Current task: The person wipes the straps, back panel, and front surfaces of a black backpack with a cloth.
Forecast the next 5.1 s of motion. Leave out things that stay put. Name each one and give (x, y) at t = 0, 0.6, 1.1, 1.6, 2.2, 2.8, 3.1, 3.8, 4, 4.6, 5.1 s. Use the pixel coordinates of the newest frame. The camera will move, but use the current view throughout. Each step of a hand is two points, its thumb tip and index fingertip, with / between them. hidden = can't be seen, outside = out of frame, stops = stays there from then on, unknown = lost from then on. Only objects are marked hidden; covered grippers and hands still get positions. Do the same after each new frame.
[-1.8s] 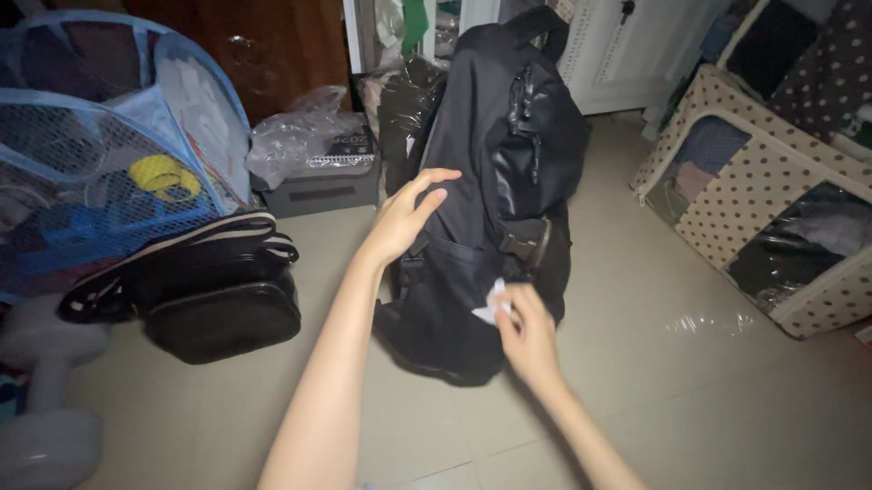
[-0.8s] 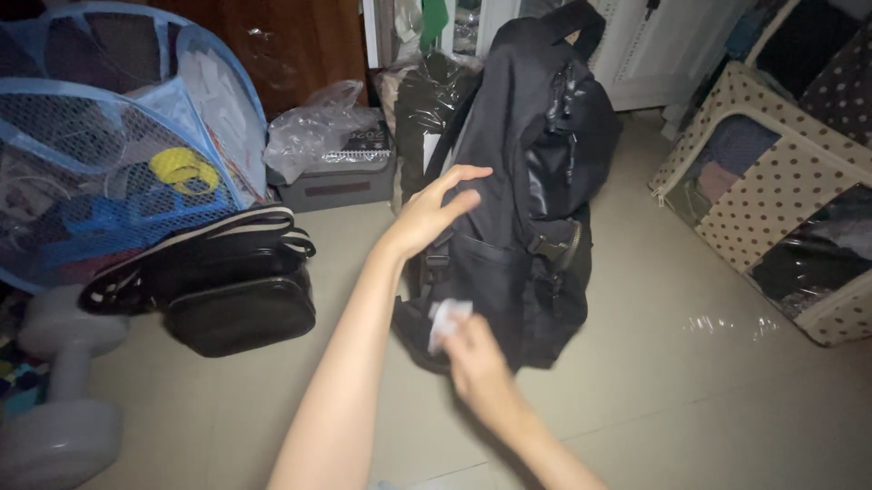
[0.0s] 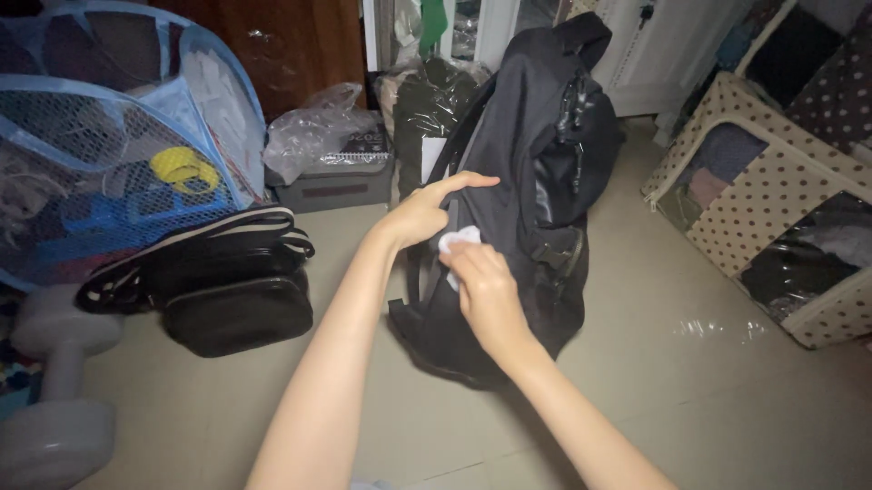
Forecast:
small white cloth: (458, 246) (458, 292) (427, 371) (431, 312) (426, 305) (461, 370) (495, 336) (484, 338) (491, 269) (465, 252) (434, 358)
left hand: (420, 225)/(495, 183) (440, 215)/(500, 174) (428, 222)/(490, 179) (427, 224)/(488, 180) (439, 216)/(498, 176) (431, 228)/(493, 186) (437, 225)/(498, 185) (440, 230)/(500, 186) (449, 221)/(503, 183) (444, 223)/(500, 185) (438, 231)/(500, 191)
right hand: (460, 271)/(442, 261) (464, 310)/(450, 301) (442, 387)/(419, 373) (437, 347)/(420, 321) (442, 323)/(424, 310) (470, 398)/(470, 390) (510, 348)/(498, 347) (501, 353)/(479, 342) (503, 287)/(483, 276) (477, 274)/(457, 267) (450, 377)/(437, 377)

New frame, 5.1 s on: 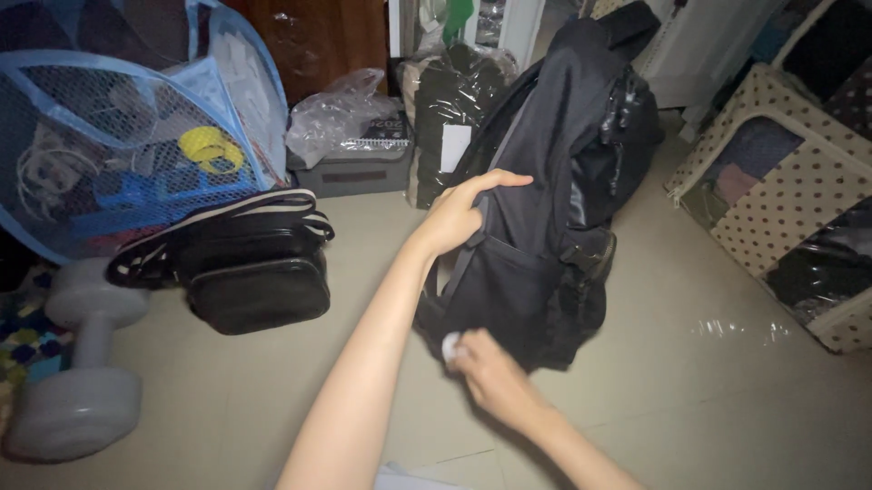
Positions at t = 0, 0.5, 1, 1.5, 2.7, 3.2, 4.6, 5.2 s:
black backpack: (542, 196) (543, 196) (545, 197) (545, 199) (547, 206) (553, 212) (553, 209) (549, 207)
small white cloth: (452, 347) (468, 317) (487, 259) (527, 299) (582, 276) (585, 290) (551, 384) (524, 384)
left hand: (463, 219)/(528, 180) (464, 220)/(529, 180) (473, 212)/(535, 176) (468, 225)/(530, 184) (479, 220)/(535, 186) (481, 226)/(541, 192) (471, 236)/(537, 199) (466, 235)/(534, 198)
right hand: (468, 367)/(454, 365) (482, 347)/(461, 325) (496, 279)/(475, 264) (542, 325)/(523, 312) (571, 278)/(586, 256) (570, 288)/(584, 282) (557, 397)/(555, 386) (523, 391)/(529, 383)

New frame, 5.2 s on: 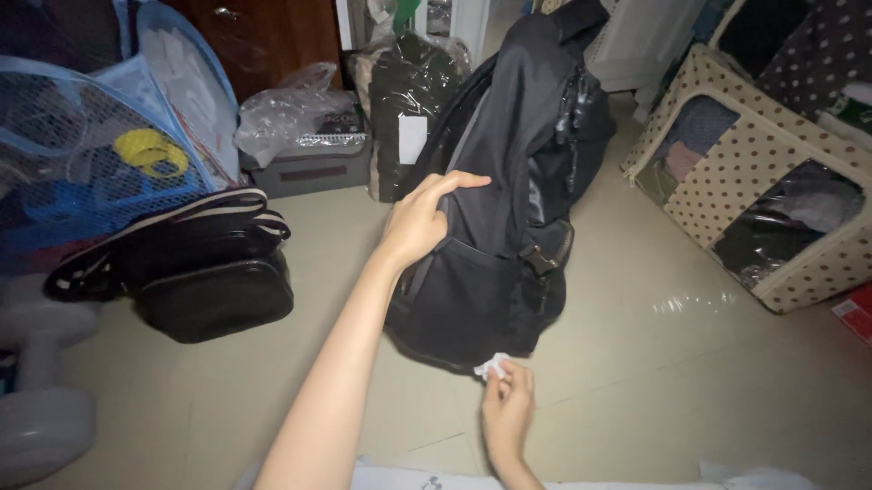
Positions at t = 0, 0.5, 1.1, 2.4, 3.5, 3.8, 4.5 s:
black backpack: (499, 191) (499, 192) (497, 192) (393, 188) (403, 193) (398, 186) (519, 186)
small white cloth: (493, 366) (495, 367) (575, 246) (368, 278) (526, 151) hidden hidden
left hand: (421, 223)/(484, 182) (421, 223)/(486, 182) (432, 215)/(487, 180) (337, 214)/(313, 224) (307, 199)/(296, 192) (299, 191)/(286, 190) (385, 152)/(396, 146)
right hand: (493, 373)/(498, 365) (502, 372)/(497, 363) (572, 257)/(585, 245) (357, 283)/(368, 276) (517, 141)/(511, 128) (487, 121)/(484, 133) (642, 170)/(647, 198)

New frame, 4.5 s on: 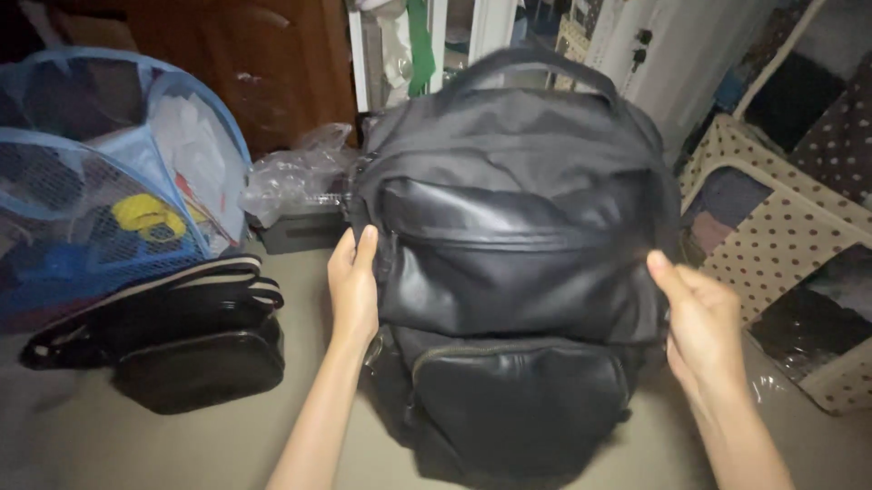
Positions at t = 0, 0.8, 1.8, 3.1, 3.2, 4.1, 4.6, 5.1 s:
small white cloth: hidden (665, 254) (494, 368) (474, 337) (479, 373) (571, 319) (549, 307) (551, 414)
left hand: (370, 230)/(383, 223) (446, 304)/(415, 279) (427, 260)/(411, 279) (451, 301)/(417, 276) stops
right hand: (654, 260)/(659, 294) (676, 236)/(672, 233) (511, 388)/(490, 369) (491, 345)/(472, 344) (489, 398)/(473, 380) (571, 343)/(563, 324) (551, 308)/(554, 318) (557, 440)/(548, 416)

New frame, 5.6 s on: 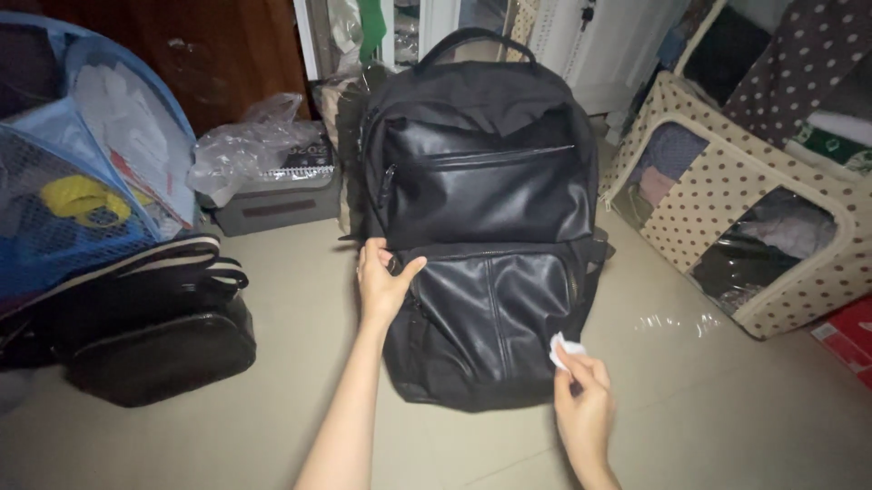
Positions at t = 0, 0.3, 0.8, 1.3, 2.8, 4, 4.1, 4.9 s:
black backpack: (482, 231) (485, 229) (493, 235) (493, 233) (502, 239) stops
small white cloth: (565, 351) (522, 338) (457, 228) (425, 220) (382, 281) (450, 267) (440, 266) (475, 211)
left hand: (422, 261)/(390, 247) (423, 261)/(391, 247) (428, 273)/(393, 251) (427, 270)/(403, 256) (409, 286)/(387, 260) (413, 287)/(401, 265) stops
right hand: (564, 371)/(556, 347) (528, 356)/(517, 332) (470, 242)/(452, 234) (437, 227)/(425, 219) (393, 300)/(379, 291) (465, 283)/(448, 272) (453, 279)/(436, 274) (496, 229)/(473, 218)

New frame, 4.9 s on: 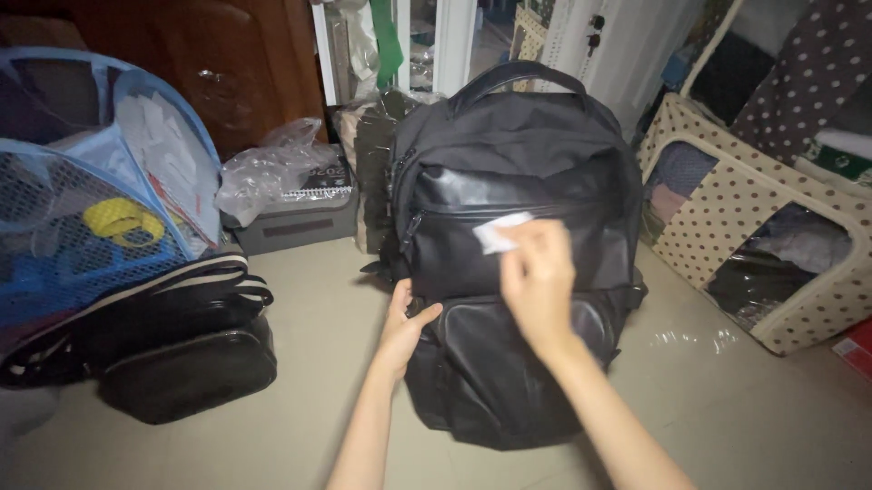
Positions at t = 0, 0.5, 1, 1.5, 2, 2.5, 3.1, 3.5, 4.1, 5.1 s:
black backpack: (518, 261) (526, 271) (539, 291) (538, 297) (541, 296) (540, 297) (534, 298) (535, 305) (534, 299) (525, 302)
small white cloth: (500, 233) (539, 250) (552, 279) (640, 250) (480, 221) (589, 213) (588, 236) (521, 267) (534, 145) (613, 113)
left hand: (439, 309)/(424, 287) (433, 259)/(380, 245) (422, 221)/(416, 216) (416, 216)/(417, 211) (422, 208)/(396, 208) (420, 224)/(394, 224) (417, 226)/(384, 226) (415, 222)/(380, 224) (418, 222)/(386, 225) (418, 227)/(385, 229)
right hand: (520, 249)/(499, 239) (543, 265)/(535, 251) (553, 282)/(552, 273) (652, 255)/(654, 236) (469, 234)/(467, 210) (610, 226)/(588, 220) (615, 254)/(587, 252) (545, 294)/(515, 280) (555, 159)/(517, 138) (628, 138)/(601, 115)

